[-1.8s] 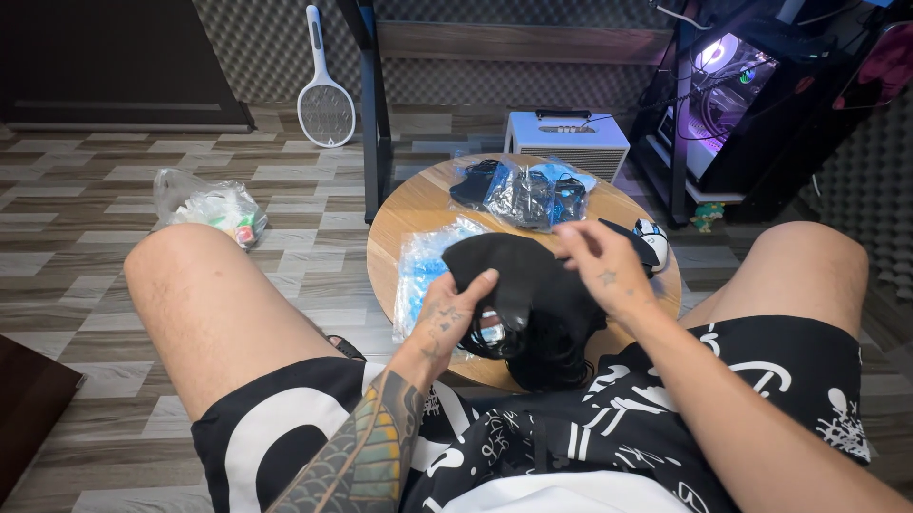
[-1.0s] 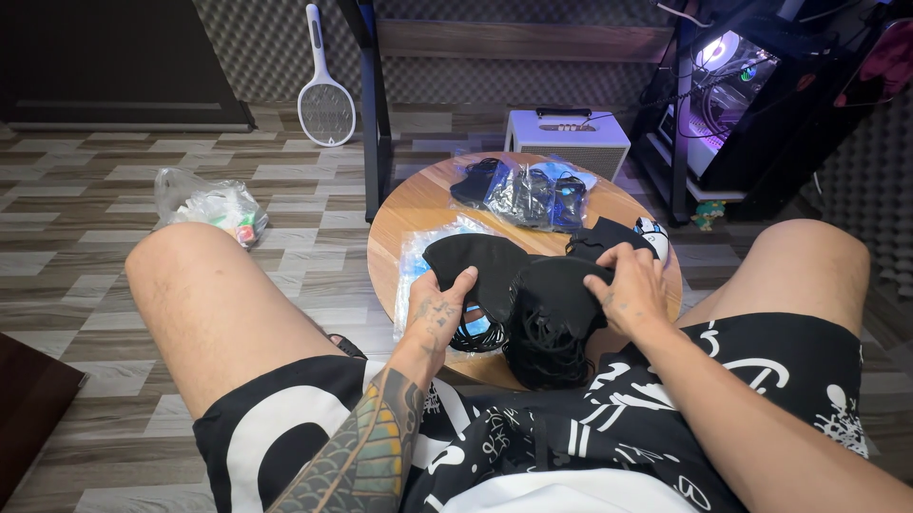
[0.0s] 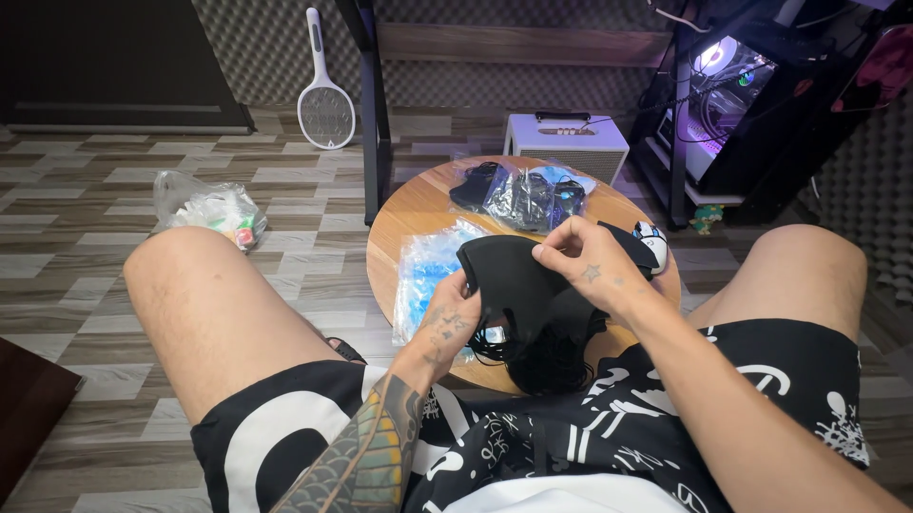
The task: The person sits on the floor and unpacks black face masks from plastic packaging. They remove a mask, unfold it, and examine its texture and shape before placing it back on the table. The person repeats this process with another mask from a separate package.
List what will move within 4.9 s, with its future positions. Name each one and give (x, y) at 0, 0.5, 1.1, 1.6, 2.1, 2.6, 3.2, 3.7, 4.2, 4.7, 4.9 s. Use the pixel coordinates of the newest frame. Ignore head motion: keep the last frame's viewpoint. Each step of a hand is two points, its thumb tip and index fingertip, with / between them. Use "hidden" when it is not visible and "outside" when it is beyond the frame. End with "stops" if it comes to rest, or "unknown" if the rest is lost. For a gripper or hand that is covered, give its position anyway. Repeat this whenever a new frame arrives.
stack of black face masks: (502, 282) (517, 285) (526, 302) (512, 287) (473, 280) (470, 273) (501, 282) (514, 277) (597, 248) (612, 258) (608, 262)
clear plastic mask bag: (428, 274) (428, 274) (428, 274) (428, 274) (428, 274) (428, 274) (428, 274) (428, 274) (428, 274) (428, 274) (458, 287)
black face mask: hidden hidden hidden hidden (561, 293) (568, 272) (518, 275) hidden hidden hidden hidden
left hand: (517, 263)/(514, 275) (510, 262)/(517, 275) (482, 245)/(495, 243) (508, 275)/(502, 279) (468, 267)/(462, 276) (467, 265)/(459, 277) (514, 271)/(511, 283) (508, 262)/(512, 274) (446, 280)/(444, 280) (438, 307)/(405, 302) (442, 316)/(416, 314)
right hand: (539, 256)/(545, 251) (533, 246)/(529, 241) (540, 265)/(528, 267) (551, 240)/(547, 245) (586, 291)/(602, 273) (604, 248)/(606, 241) (544, 254)/(552, 250) (539, 243)/(542, 237) (592, 232)/(615, 256) (620, 247)/(631, 258) (615, 248)/(631, 256)

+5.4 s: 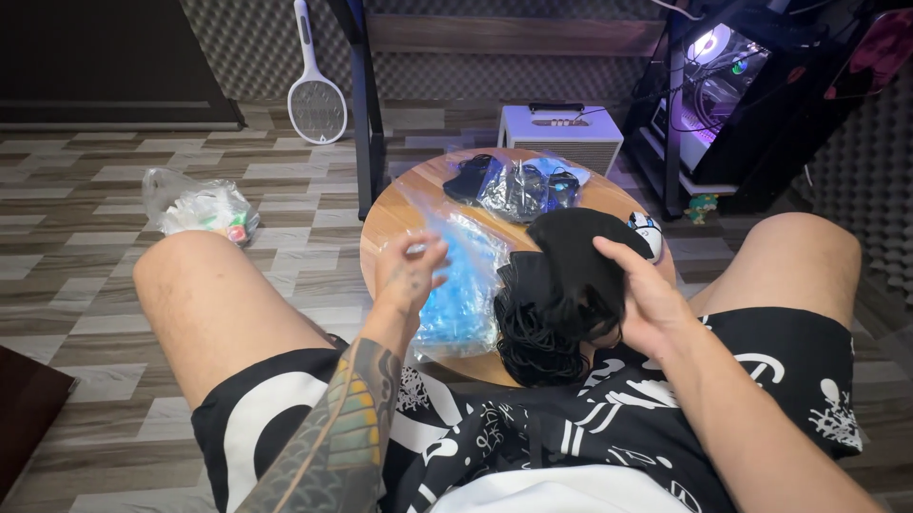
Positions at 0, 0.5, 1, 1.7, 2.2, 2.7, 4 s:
stack of black face masks: (585, 259) (588, 239) (578, 254) (610, 157) (586, 210) (548, 263) (521, 194)
clear plastic mask bag: (449, 264) (515, 191) (521, 205) (514, 212) (544, 222) (546, 246) (540, 179)
left hand: (448, 244)/(437, 237) (491, 240)/(478, 190) (485, 192)/(484, 162) (523, 198)/(534, 152) (560, 202)/(580, 153) (574, 209)/(578, 152) (498, 170)/(498, 167)
right hand: (584, 247)/(612, 241) (594, 222)/(612, 219) (579, 242)/(577, 239) (608, 160)/(593, 144) (580, 211)/(638, 186) (573, 225)/(563, 242) (634, 201)/(602, 238)

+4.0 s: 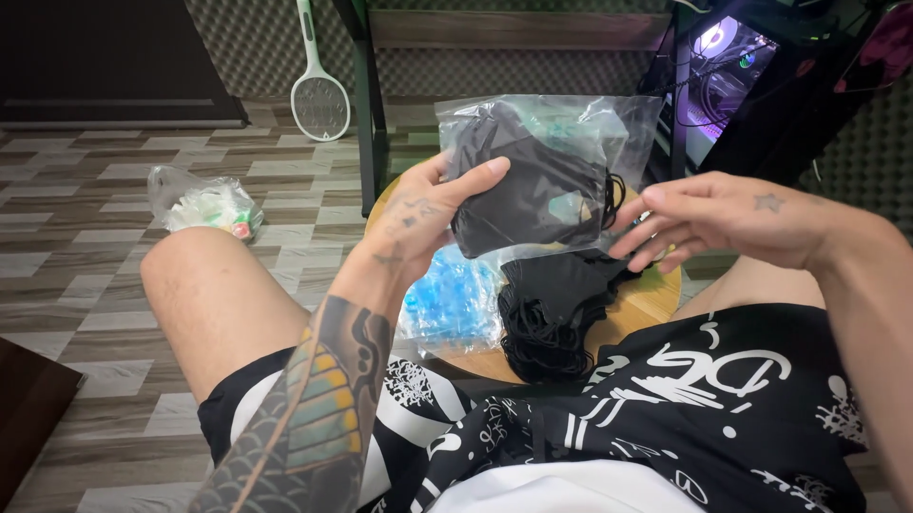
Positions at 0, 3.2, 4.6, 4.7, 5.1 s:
stack of black face masks: hidden hidden (563, 264) (551, 267) (505, 268)
left hand: (505, 165)/(504, 162) (463, 265)/(468, 261) (496, 262)/(488, 260) (514, 257)/(492, 250) (488, 267)/(488, 272)
right hand: (643, 194)/(610, 233) (878, 183)/(843, 174) (584, 240)/(586, 230) (565, 240)/(565, 229) (576, 242)/(579, 233)

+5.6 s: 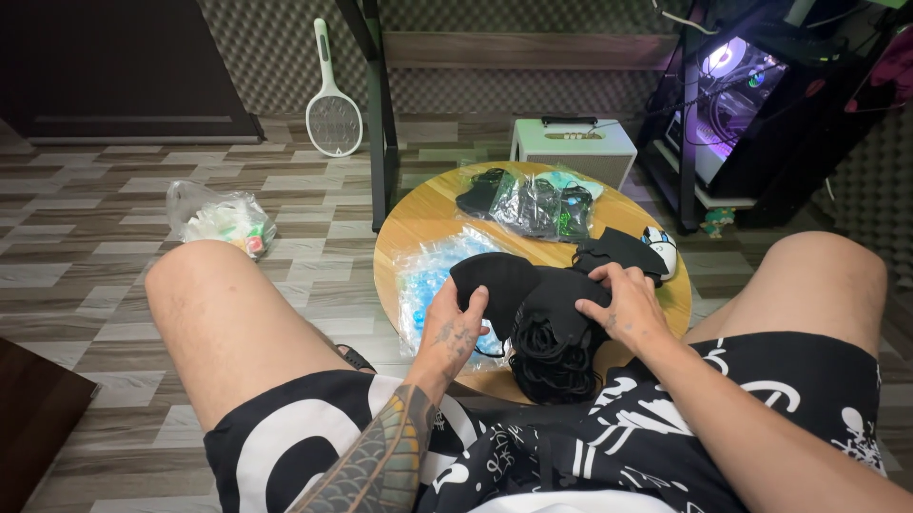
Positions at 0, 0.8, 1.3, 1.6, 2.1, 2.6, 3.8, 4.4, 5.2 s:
stack of black face masks: (494, 285) (482, 275) (511, 279) (523, 282) (521, 286) (498, 280) (469, 274) (509, 288) (528, 294)
black face mask: (565, 299) (607, 257) (529, 279) (526, 283) hidden hidden hidden hidden hidden
black face mask: hidden hidden hidden hidden hidden (564, 301) (597, 247) (526, 285) (529, 294)
left hand: (486, 284)/(477, 277) (461, 282)/(459, 282) (478, 250)/(500, 267) (504, 277)/(511, 268) (519, 281)/(522, 286) (495, 277)/(503, 286) (451, 274)/(459, 284) (506, 277)/(518, 297) (513, 279)/(522, 286)
right hand: (580, 307)/(593, 281) (649, 239)/(651, 227) (556, 261)/(557, 249) (551, 263)/(552, 251) (546, 265)/(545, 263) (580, 301)/(593, 281) (637, 235)/(641, 233) (546, 260)/(551, 261) (554, 255)/(540, 249)

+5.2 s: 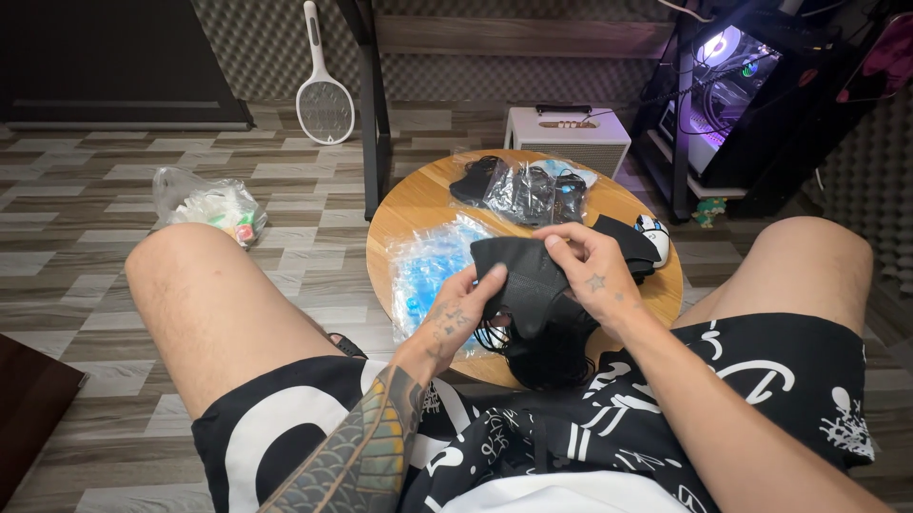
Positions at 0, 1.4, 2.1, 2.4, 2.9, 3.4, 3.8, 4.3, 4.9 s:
stack of black face masks: (522, 281) (488, 273) (477, 271) (461, 268) (500, 276) (514, 278) (514, 278) (524, 287) (497, 269)
black face mask: hidden (552, 290) (566, 271) (580, 260) (517, 273) (517, 278) hidden hidden hidden
left hand: (507, 265)/(516, 273) (488, 267)/(490, 271) (476, 265)/(474, 269) (454, 263)/(447, 267) (511, 262)/(509, 278) (479, 235)/(506, 260) (496, 253)/(507, 265) (479, 244)/(488, 240) (494, 264)/(496, 276)
right hand: (549, 242)/(535, 236) (566, 297)/(581, 269) (596, 267)/(601, 258) (618, 245)/(618, 237) (540, 254)/(544, 249) (539, 257)/(545, 248) (539, 242)/(528, 239) (550, 249)/(537, 251) (563, 233)/(560, 236)

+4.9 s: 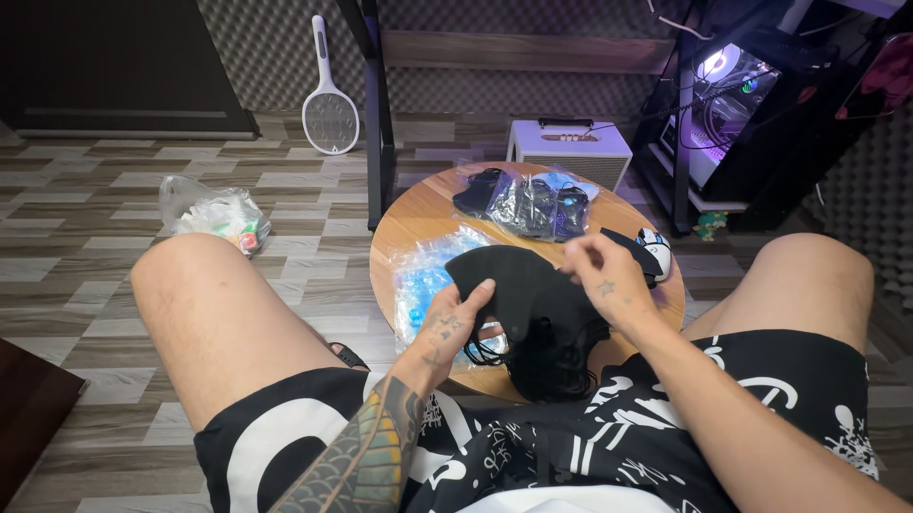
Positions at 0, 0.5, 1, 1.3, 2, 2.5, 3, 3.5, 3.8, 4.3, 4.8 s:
stack of black face masks: (502, 282) (493, 280) (486, 281) (469, 277) (507, 288) (521, 291) (532, 296) (531, 292) (519, 290) (496, 282) (492, 281)
black face mask: hidden (560, 299) (575, 288) (580, 270) (523, 285) (522, 291) hidden hidden hidden hidden hidden
left hand: (500, 277)/(501, 289) (492, 276)/(493, 285) (482, 277)/(486, 286) (461, 274)/(461, 282) (518, 280)/(522, 293) (505, 270)/(518, 290) (485, 252)/(488, 245) (472, 240)/(482, 241) (520, 283)/(520, 290) (491, 280)/(492, 285) (488, 280)/(488, 283)
right hand: (568, 246)/(564, 249) (578, 311)/(593, 286) (596, 293)/(620, 265) (618, 249)/(612, 243) (551, 259)/(558, 256) (541, 254)/(546, 244) (558, 261)/(548, 253) (550, 259)/(544, 248) (529, 260)/(522, 245) (574, 305)/(590, 282) (585, 296)/(602, 280)

